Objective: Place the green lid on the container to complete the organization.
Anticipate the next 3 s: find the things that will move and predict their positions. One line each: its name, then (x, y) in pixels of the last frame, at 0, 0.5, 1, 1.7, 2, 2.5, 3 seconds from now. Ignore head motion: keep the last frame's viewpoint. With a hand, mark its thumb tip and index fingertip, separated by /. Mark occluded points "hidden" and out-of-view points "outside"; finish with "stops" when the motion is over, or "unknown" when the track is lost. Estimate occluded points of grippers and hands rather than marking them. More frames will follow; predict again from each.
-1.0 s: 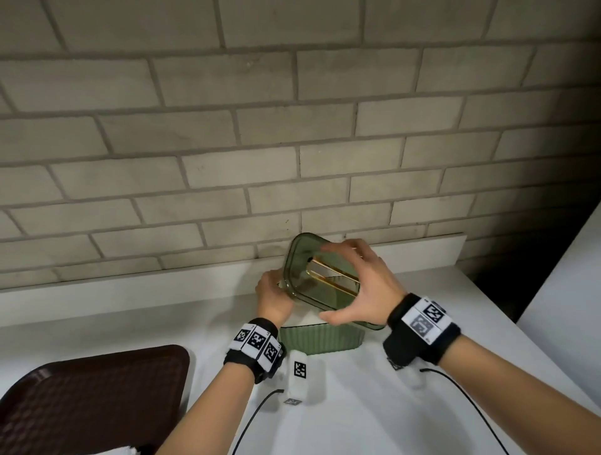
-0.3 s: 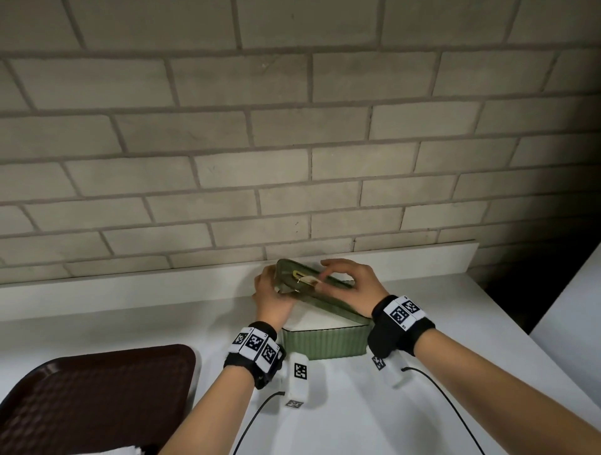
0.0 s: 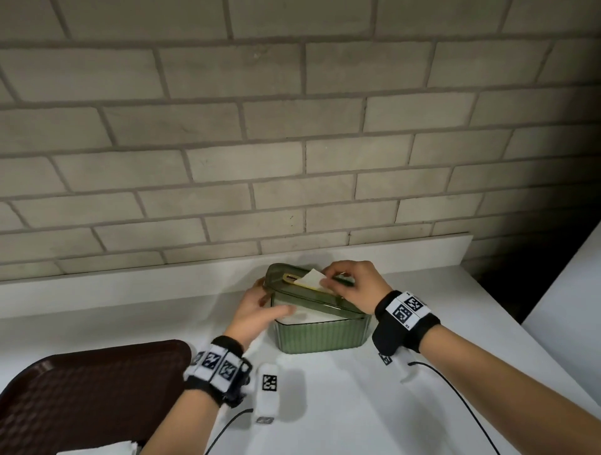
green lid with gold-rimmed slot: (313, 289) (312, 297) (315, 298) (319, 301) (321, 300) (321, 298) (317, 308)
white tissue sheet: (313, 280) (313, 288) (314, 287) (319, 291) stops
left hand: (299, 313)/(288, 287) (261, 292)/(265, 321) (275, 292)/(267, 308) (317, 305)/(301, 273) (319, 305)/(300, 271) (319, 306)/(294, 267) (319, 316)/(289, 278)
right hand: (322, 282)/(324, 285) (330, 293)/(336, 295) (327, 283)/(330, 284) (336, 284)/(338, 287) (324, 304)/(337, 279) (324, 311)/(346, 268) (320, 322)/(345, 278)

